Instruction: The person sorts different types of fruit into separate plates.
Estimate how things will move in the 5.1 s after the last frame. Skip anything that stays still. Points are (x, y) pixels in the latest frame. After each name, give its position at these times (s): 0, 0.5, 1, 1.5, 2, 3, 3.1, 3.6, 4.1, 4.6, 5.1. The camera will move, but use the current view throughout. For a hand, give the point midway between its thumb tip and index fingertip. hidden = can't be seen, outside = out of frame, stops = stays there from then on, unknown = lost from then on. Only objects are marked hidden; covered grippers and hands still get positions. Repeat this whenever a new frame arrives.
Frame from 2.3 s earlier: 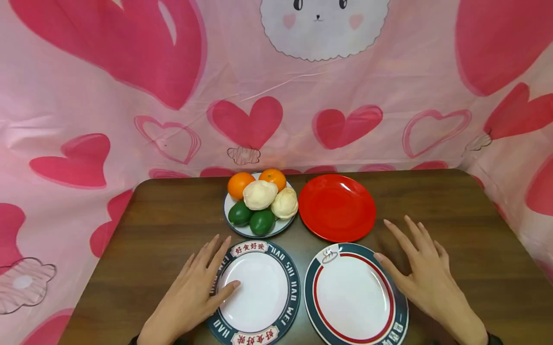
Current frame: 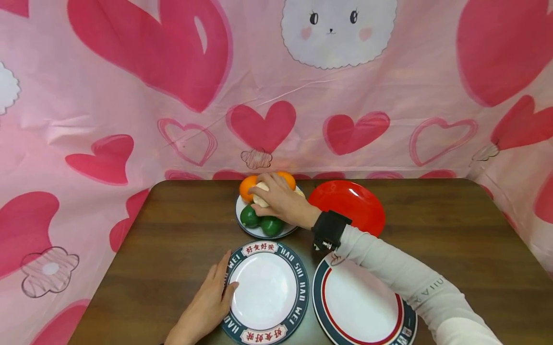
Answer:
cream steamed bun: (264, 196) (238, 233) (241, 290) (251, 300) (271, 299) stops
right hand: (245, 202) (213, 249) (219, 314) (226, 327) (234, 300) (279, 211) (279, 212) (277, 211) (274, 212) (276, 213) (280, 210)

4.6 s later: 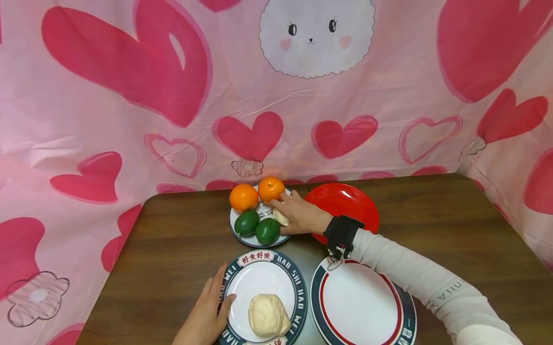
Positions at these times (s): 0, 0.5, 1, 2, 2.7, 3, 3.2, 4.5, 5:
cream steamed bun: (283, 214) (286, 211) (271, 216) (238, 273) (237, 284) (239, 286) (244, 283) (252, 278) (252, 278)
left hand: (228, 287) (228, 286) (228, 285) (224, 283) (225, 285) (225, 285) (225, 283) (221, 252) (277, 213)
right hand: (270, 220) (274, 218) (257, 223) (227, 283) (221, 299) (220, 299) (220, 293) (385, 282) (386, 284)

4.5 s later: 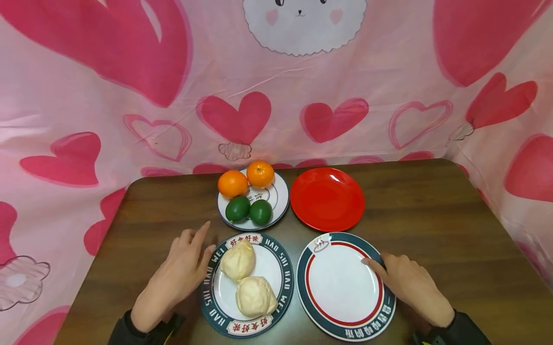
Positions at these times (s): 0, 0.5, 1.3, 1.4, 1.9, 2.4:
green lime: (261, 213) (261, 213) (264, 210) (264, 209) (266, 207) (277, 195)
left hand: (208, 238) (265, 198) (272, 207) (273, 209) (273, 208) (285, 194)

